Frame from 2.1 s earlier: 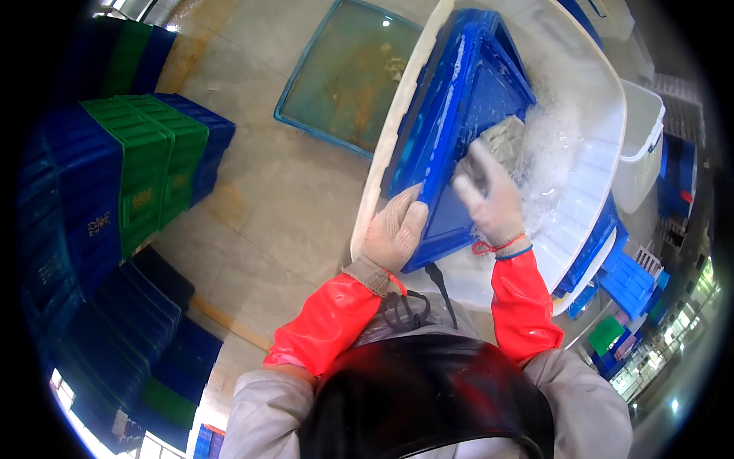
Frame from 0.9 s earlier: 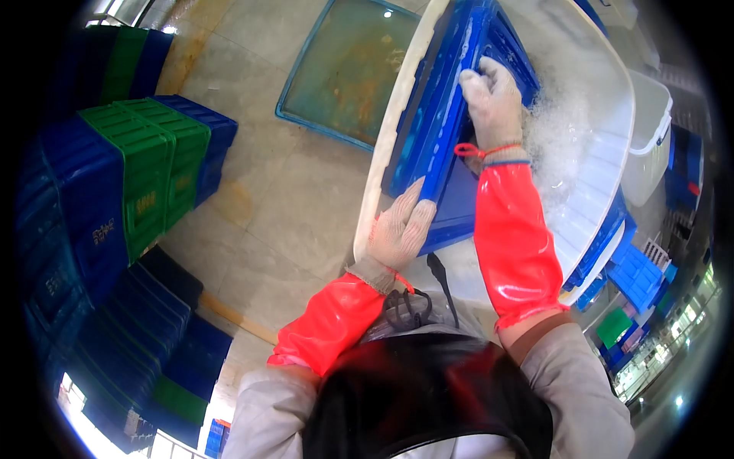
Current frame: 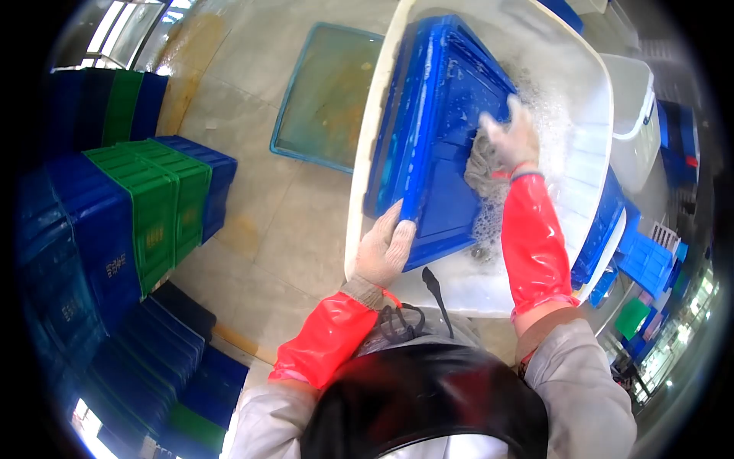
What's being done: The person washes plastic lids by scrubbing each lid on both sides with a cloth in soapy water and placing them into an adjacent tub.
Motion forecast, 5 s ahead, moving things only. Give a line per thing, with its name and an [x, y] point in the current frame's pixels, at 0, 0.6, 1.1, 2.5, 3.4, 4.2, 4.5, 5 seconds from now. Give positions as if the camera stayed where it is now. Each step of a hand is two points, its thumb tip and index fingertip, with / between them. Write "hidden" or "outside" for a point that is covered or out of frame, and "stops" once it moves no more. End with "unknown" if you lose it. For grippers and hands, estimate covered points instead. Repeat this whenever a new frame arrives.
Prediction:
blue plastic lid: [456, 143] [449, 132] [358, 224] [413, 168] [431, 223] [593, 223] stops
blue plastic lid: hidden hidden [456, 51] [456, 51] [456, 51] [456, 51] [456, 51] [405, 118]
gray cleaning cloth: [485, 164] [468, 199] [478, 191] [471, 234] [458, 257] [520, 283] [518, 279] [510, 275]
left hand: [408, 222]/[403, 201] [427, 169]/[415, 153] [333, 387]/[294, 323] [331, 173]/[340, 171] outside/[225, 344] [603, 191]/[616, 195] [467, 33]/[480, 5] [453, 25]/[461, 14]
right hand: [482, 117]/[504, 97] [430, 192]/[433, 165] [469, 185]/[472, 170] [457, 225]/[473, 210] [476, 237]/[472, 227] [512, 287]/[513, 287] [511, 287]/[513, 281] [506, 283]/[512, 265]

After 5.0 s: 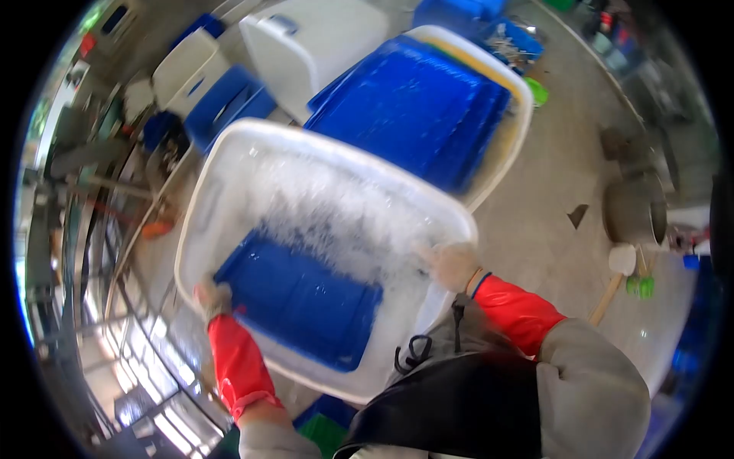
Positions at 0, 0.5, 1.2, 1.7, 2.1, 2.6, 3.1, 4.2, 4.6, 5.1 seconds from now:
blue plastic lid: [298, 298] [302, 280] [311, 316] [318, 407] [200, 384] [281, 311] [324, 316] [238, 246] [391, 132] [385, 106]
blue plastic lid: hidden [238, 338] [238, 338] [238, 338] [238, 338] [238, 338] [238, 338] [238, 338] [238, 338] [307, 306]
gray cleaning cloth: [427, 258] [313, 322] [288, 357] [353, 280] [413, 255] [300, 379] [367, 326] [413, 266] [420, 263] [421, 258]
left hand: [219, 284]/[213, 271] [296, 339]/[292, 328] [290, 376]/[288, 366] outside outside [315, 401]/[307, 383] [291, 387]/[298, 375] [348, 453]/[303, 415] [320, 152]/[334, 134] [242, 282]/[226, 266]
right hand: [432, 265]/[418, 253] [318, 342]/[295, 331] [287, 366]/[262, 354] [347, 292]/[329, 282] [421, 250]/[402, 248] [325, 398]/[295, 397] [366, 332]/[348, 311] [425, 272]/[414, 272] [425, 266]/[418, 265] [427, 260]/[417, 258]

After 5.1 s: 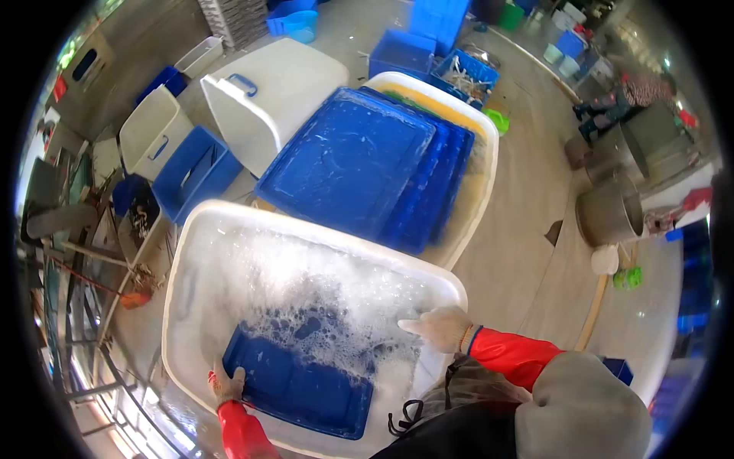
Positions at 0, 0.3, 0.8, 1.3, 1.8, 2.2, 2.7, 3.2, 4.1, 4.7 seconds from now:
blue plastic lid: [300, 376] [303, 386] [296, 385] [305, 398] outside outside [297, 418] [312, 420] outside [391, 170]
gray cleaning cloth: [413, 328] [414, 327] [308, 409] [337, 427] [302, 372] [408, 349] [343, 452] [379, 351] [390, 372] [413, 333]
left hand: [232, 364]/[213, 349] [221, 379]/[207, 367] [336, 432]/[306, 424] [303, 448]/[296, 439] outside unknown
right hand: [419, 329]/[409, 327] [421, 328]/[408, 323] [323, 413]/[302, 408] [336, 441]/[319, 434] [299, 386]/[281, 376] [414, 342]/[395, 344] outside [388, 366]/[390, 358] [391, 371]/[384, 378] [422, 337]/[420, 338]

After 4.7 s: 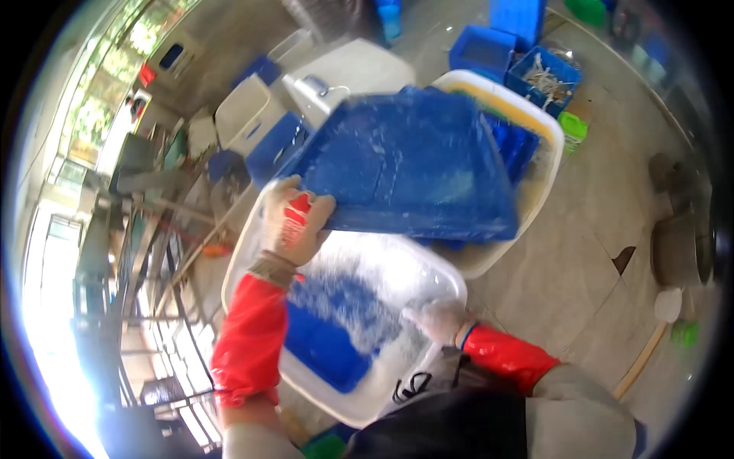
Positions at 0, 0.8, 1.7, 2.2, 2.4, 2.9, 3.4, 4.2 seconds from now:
blue plastic lid: [333, 335] [348, 333] [339, 325] [343, 326] [346, 362] [327, 405] [324, 382] [344, 358]
gray cleaning cloth: [413, 313] [426, 311] [311, 362] [334, 377] [280, 384] [385, 328] [422, 310] [396, 323]
left hand: [327, 228]/[332, 204] [282, 323]/[272, 311] [343, 378]/[327, 370] [302, 388]/[301, 381] [305, 419]/[301, 410] outside [229, 442]/[211, 438] [281, 412]/[286, 401]
right hand: [419, 319]/[418, 319] [429, 318]/[424, 311] [317, 364]/[306, 359] [332, 391]/[327, 381] [272, 385]/[264, 382] [396, 340]/[385, 334] [423, 301]/[409, 298] [395, 333]/[395, 331]

